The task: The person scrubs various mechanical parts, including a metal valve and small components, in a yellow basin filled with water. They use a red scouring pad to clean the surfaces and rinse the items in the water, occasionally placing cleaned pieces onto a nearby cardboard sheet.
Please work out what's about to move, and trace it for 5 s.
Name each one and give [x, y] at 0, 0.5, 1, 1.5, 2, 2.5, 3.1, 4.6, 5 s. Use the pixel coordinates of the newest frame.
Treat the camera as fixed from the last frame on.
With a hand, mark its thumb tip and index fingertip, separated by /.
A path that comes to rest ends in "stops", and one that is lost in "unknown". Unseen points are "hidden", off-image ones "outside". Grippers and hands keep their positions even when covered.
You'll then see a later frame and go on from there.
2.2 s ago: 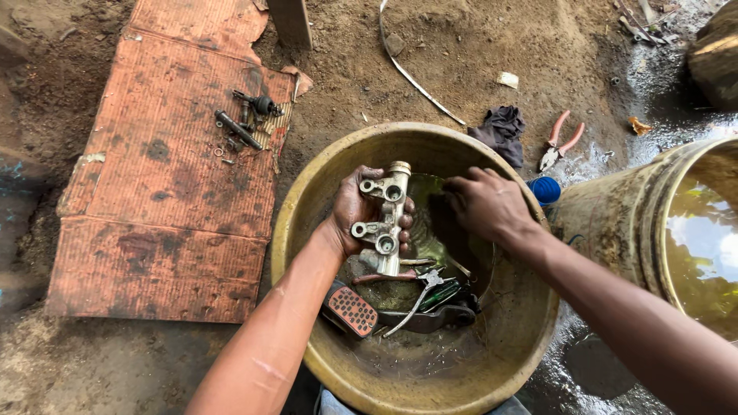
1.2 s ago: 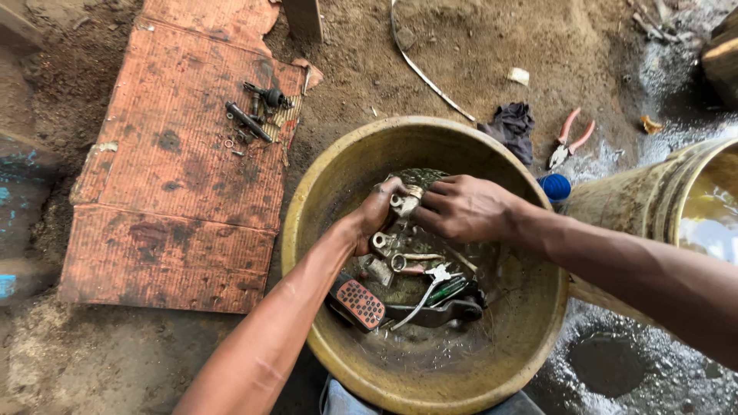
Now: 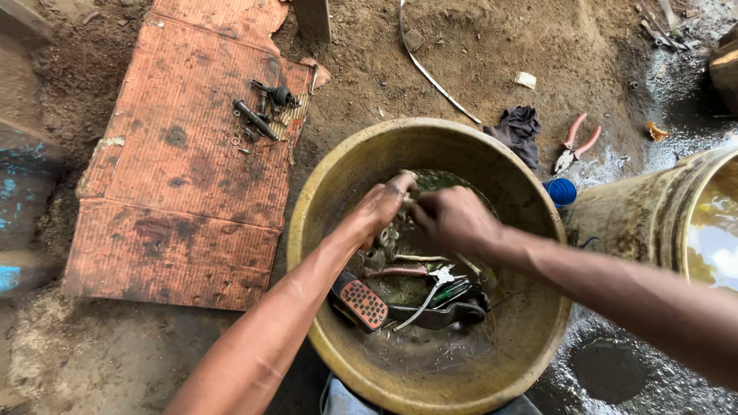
silver metal valve body: [390, 225] [392, 212] [393, 211] [399, 212] [401, 228] stops
small dark scouring pad: [414, 206] [417, 204] [428, 210] [439, 217] [450, 223] [444, 224] [441, 228] [444, 223] [444, 223]
left hand: [409, 181]/[409, 207] [409, 176]/[409, 192] [398, 177]/[404, 194] [429, 223]/[402, 183] [433, 245]/[426, 202] [432, 240]/[421, 205] [424, 242]/[416, 219] [436, 247]/[419, 205] [431, 253]/[424, 203]
right hand: [415, 209]/[422, 215] [414, 197]/[415, 217] [398, 227]/[413, 204] [473, 227]/[472, 212] [451, 219]/[444, 207] [443, 213]/[444, 216] stops

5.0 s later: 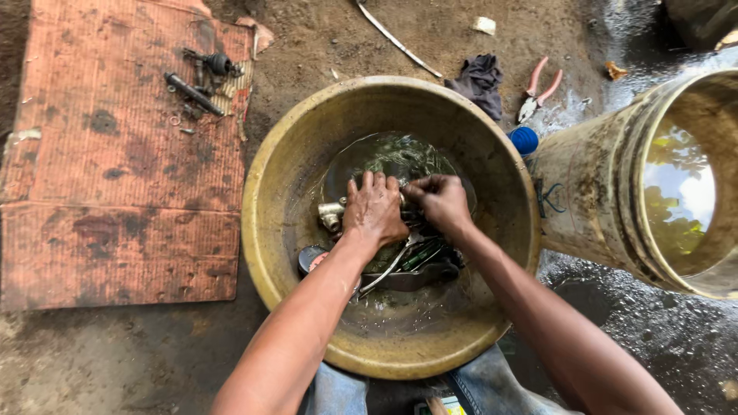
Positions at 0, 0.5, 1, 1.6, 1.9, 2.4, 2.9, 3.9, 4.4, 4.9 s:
silver metal valve body: [362, 207] [362, 208] [364, 207] [362, 206] [363, 206] [369, 184] [378, 208] [366, 200] [363, 202] [369, 207]
small dark scouring pad: [409, 194] [411, 193] [409, 189] [423, 169] [427, 177] [415, 171] [392, 155] [387, 161] [424, 156] [391, 159]
left hand: [398, 226]/[387, 175] [397, 226]/[386, 187] [415, 237]/[389, 176] [390, 227]/[383, 192] [381, 218]/[386, 200] [387, 187]/[378, 181] [389, 187]/[360, 150] [380, 181]/[373, 181] [367, 170]/[372, 156] [352, 150]/[367, 162]
right hand: [408, 188]/[411, 188] [407, 189]/[413, 188] [407, 186]/[411, 187] [422, 170]/[424, 161] [425, 178]/[422, 162] [403, 168]/[398, 159] [378, 162]/[379, 151] [370, 158]/[377, 158] [411, 157]/[419, 151] [381, 164]/[377, 156]

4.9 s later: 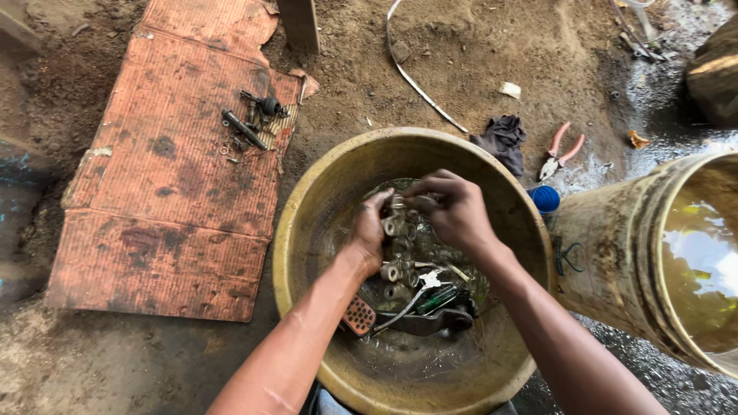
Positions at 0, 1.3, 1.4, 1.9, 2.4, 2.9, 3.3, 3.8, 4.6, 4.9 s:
silver metal valve body: [398, 244] [412, 248] [411, 248] [408, 246] [409, 249] [410, 252] [403, 259] [404, 261] [397, 257] [398, 258]
small dark scouring pad: [422, 202] [406, 210] [409, 201] [446, 197] [402, 214] [401, 207] [399, 214] [405, 214] [404, 210] hidden
left hand: [386, 191]/[399, 202] [389, 199]/[405, 205] [390, 196]/[405, 203] [385, 196]/[396, 197] [388, 196]/[399, 199] [390, 207]/[412, 205] [391, 206]/[401, 213] [392, 210]/[404, 215] [365, 186]/[415, 210] [361, 180]/[418, 212]
right hand: [412, 205]/[410, 198] [416, 201]/[398, 198] [420, 197]/[400, 192] [447, 200]/[441, 193] [397, 215]/[393, 201] [394, 216]/[393, 194] [389, 217]/[385, 207] [401, 214]/[397, 206] stops

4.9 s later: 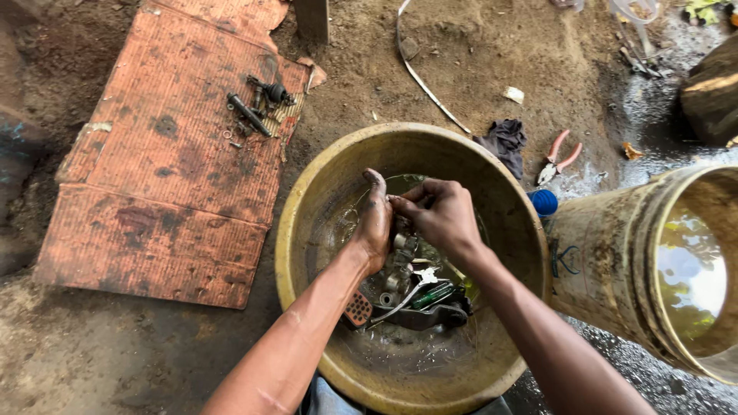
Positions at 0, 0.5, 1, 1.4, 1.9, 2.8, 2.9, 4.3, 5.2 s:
silver metal valve body: [400, 254] [396, 254] [402, 250] [406, 239] [405, 254] [404, 252] [403, 252] [401, 241] [406, 231]
small dark scouring pad: hidden hidden hidden [424, 199] [425, 203] [411, 213] [410, 212] [456, 228] [422, 202]
left hand: [367, 173]/[422, 208] [365, 174]/[410, 215] [405, 208]/[394, 201] [405, 203]/[411, 198] [396, 189]/[411, 203] [395, 210]/[392, 205] [393, 208]/[391, 201] [402, 194]/[400, 201] [386, 174]/[402, 205]
right hand: [403, 204]/[406, 205] [400, 210]/[404, 212] [453, 234]/[446, 223] [429, 204]/[423, 198] [421, 203]/[412, 199] [423, 207]/[405, 212] [420, 212]/[406, 210] [446, 225]/[448, 219] [419, 201]/[415, 192]

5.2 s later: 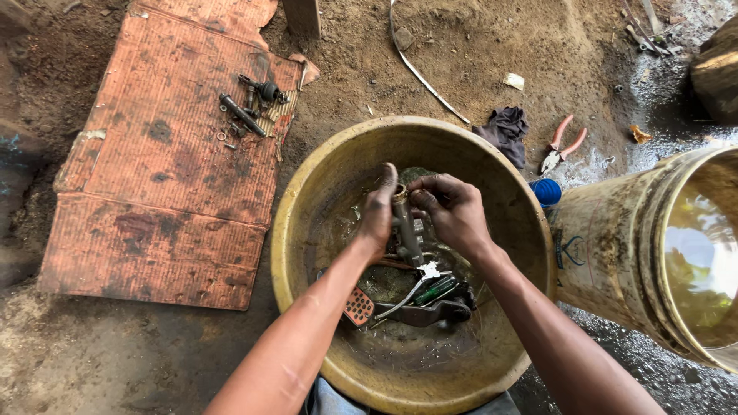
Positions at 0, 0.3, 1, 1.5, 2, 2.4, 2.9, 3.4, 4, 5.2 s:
silver metal valve body: [405, 227] [403, 242] [401, 246] [400, 249] [404, 252] [399, 246] [400, 245] [394, 247] [391, 248] [401, 262]
small dark scouring pad: [420, 197] [419, 194] [412, 205] [422, 203] [411, 204] [413, 206] [420, 205] [406, 207] hidden [403, 211]
left hand: [383, 170]/[400, 201] [384, 171]/[399, 208] [397, 176]/[404, 208] [394, 178]/[402, 210] [396, 185]/[406, 206] [394, 192]/[401, 207] [391, 200]/[397, 214] [385, 194]/[391, 208] [379, 197]/[384, 215] [399, 188]/[415, 206]
right hand: [416, 196]/[412, 187] [418, 196]/[411, 188] [417, 197]/[407, 195] [419, 199]/[413, 194] [415, 205]/[405, 203] [411, 207]/[404, 205] [412, 208]/[403, 202] [405, 205]/[403, 198] [402, 209]/[398, 200] [413, 206]/[402, 205]

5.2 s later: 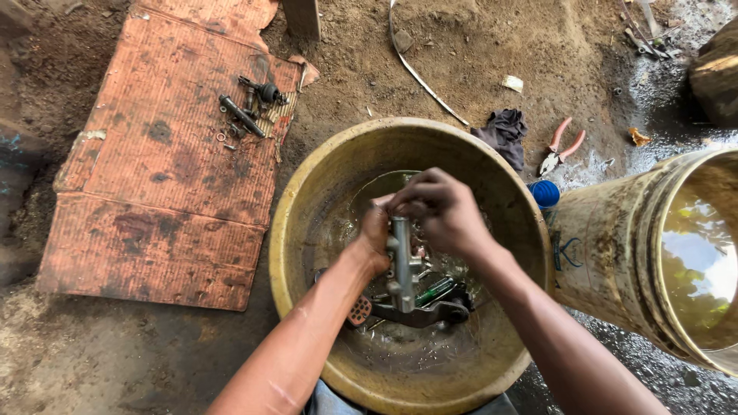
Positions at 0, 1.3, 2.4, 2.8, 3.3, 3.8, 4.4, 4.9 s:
silver metal valve body: [402, 261] [408, 214] [392, 217] [392, 214] [393, 215] [399, 213] [396, 215] [390, 210]
small dark scouring pad: [405, 210] [459, 219] hidden hidden hidden hidden hidden hidden
left hand: [401, 187]/[417, 205] [431, 219]/[413, 210] [403, 209]/[403, 209] [398, 204]/[401, 210] [406, 209]/[410, 202] [406, 210]/[401, 205] [404, 209]/[407, 201] [397, 200]/[403, 197]
right hand: [415, 205]/[404, 204] [457, 219]/[458, 212] [389, 196]/[392, 192] [388, 194]/[393, 191] [389, 191]/[393, 188] [386, 200]/[385, 196] [381, 199]/[383, 195] [387, 196]/[386, 186]

